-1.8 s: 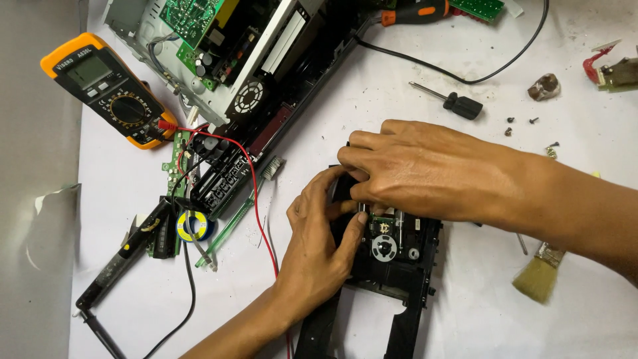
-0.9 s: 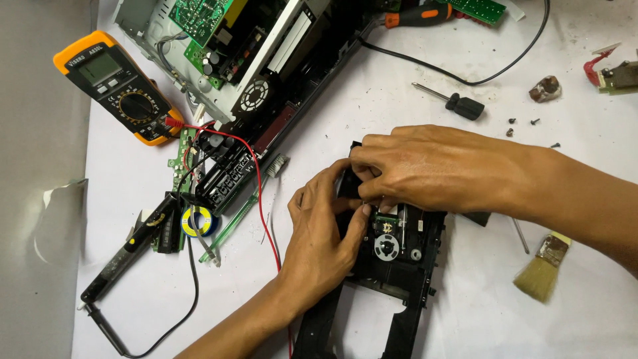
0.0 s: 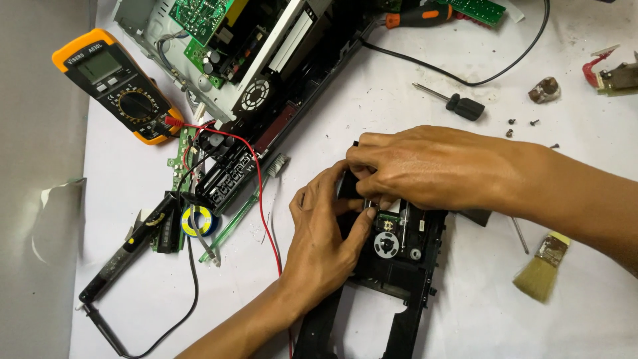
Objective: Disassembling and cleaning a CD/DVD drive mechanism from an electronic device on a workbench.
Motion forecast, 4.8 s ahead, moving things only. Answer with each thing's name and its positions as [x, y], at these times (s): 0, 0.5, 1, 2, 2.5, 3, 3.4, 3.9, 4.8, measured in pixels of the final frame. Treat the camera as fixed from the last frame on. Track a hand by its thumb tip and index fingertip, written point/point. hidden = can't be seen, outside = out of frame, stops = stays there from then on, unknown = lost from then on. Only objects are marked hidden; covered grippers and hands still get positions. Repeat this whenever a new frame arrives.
left hand: [370, 213]/[352, 163] [368, 212]/[352, 166] [369, 213]/[354, 168] [367, 212]/[368, 178] [370, 213]/[366, 179] [370, 215]/[370, 180] [373, 214]/[371, 179] [370, 216]/[369, 184] [376, 215]/[379, 181]
right hand: [382, 194]/[377, 199] [394, 185]/[376, 201] [399, 185]/[375, 202] [403, 187]/[410, 199] [416, 219]/[401, 211] [412, 221]/[401, 212] [411, 217]/[400, 209] [448, 194]/[426, 202] [415, 227]/[407, 202]

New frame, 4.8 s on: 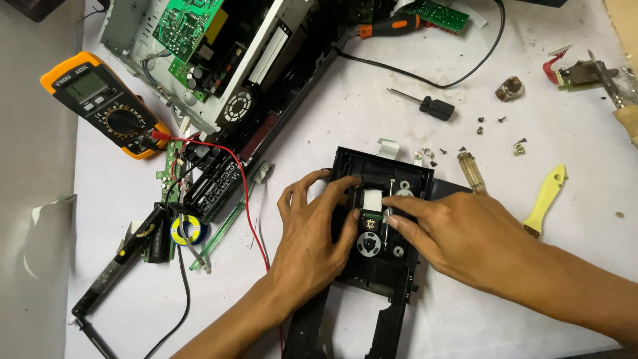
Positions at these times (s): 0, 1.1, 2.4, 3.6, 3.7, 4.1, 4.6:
left hand: [356, 213]/[356, 181] [362, 225]/[348, 201] [374, 241]/[378, 211] [379, 239]/[378, 209] stops
right hand: [394, 223]/[387, 201] [403, 182]/[357, 190] [363, 193]/[383, 198] [363, 194]/[365, 202] [364, 193]/[367, 200] [365, 199]/[369, 197] [371, 192]/[363, 198]

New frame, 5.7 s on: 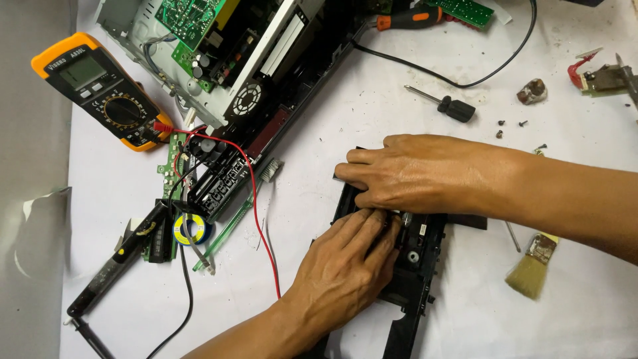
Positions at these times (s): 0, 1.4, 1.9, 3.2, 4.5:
right hand: [386, 194]/[383, 201] [379, 200]/[402, 201] [386, 195]/[404, 199] [386, 191]/[404, 194] [382, 186]/[396, 195]

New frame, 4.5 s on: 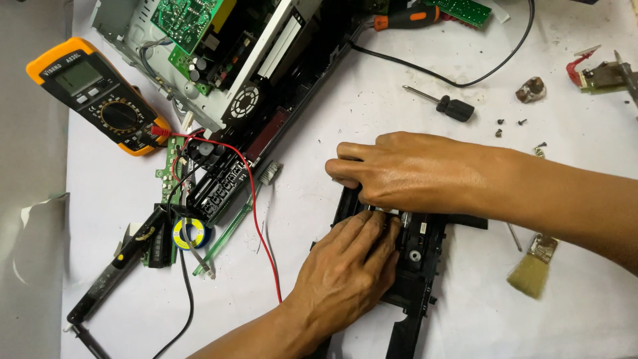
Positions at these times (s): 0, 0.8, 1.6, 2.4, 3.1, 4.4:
left hand: [397, 249]/[399, 219] [396, 248]/[399, 217] [397, 248]/[399, 220] [397, 248]/[398, 219] [397, 249]/[397, 220] [353, 208]/[359, 201]
right hand: [381, 187]/[395, 195] [414, 193]/[400, 200] [384, 200]/[382, 196] [376, 197]/[384, 200] [388, 196]/[395, 192] [411, 194]/[409, 172]

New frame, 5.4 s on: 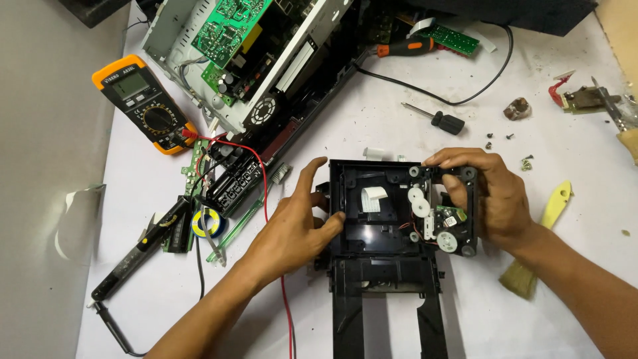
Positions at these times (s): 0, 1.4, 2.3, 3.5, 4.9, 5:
left hand: [341, 216]/[328, 161] [405, 210]/[403, 169] [396, 209]/[402, 171] [395, 211]/[400, 168] [399, 223]/[405, 173] [400, 224]/[405, 172]
right hand: [446, 179]/[451, 165] [444, 180]/[428, 159] [461, 217]/[443, 164] [461, 211]/[443, 170] [461, 205]/[442, 157] [461, 204]/[441, 156]

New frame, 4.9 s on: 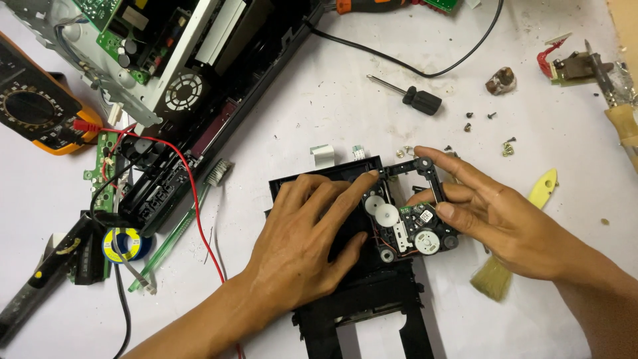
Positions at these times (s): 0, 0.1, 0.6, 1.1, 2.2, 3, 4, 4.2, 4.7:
optical pickup mechanism with spindle motor and gears: [409, 211] [409, 210] [409, 211] [410, 213] [406, 215] [411, 223] stops
left hand: [366, 234]/[372, 175] [368, 236]/[372, 175] [372, 235]/[370, 175] [374, 237]/[368, 171] [373, 240]/[363, 174] [381, 247]/[367, 182] stops
right hand: [439, 208]/[417, 145] [439, 208]/[416, 145] [439, 206]/[414, 147] [440, 223]/[420, 147] [431, 221]/[408, 151] [427, 208]/[408, 164] [425, 199]/[411, 171] [426, 200]/[414, 171] [431, 205]/[421, 171]

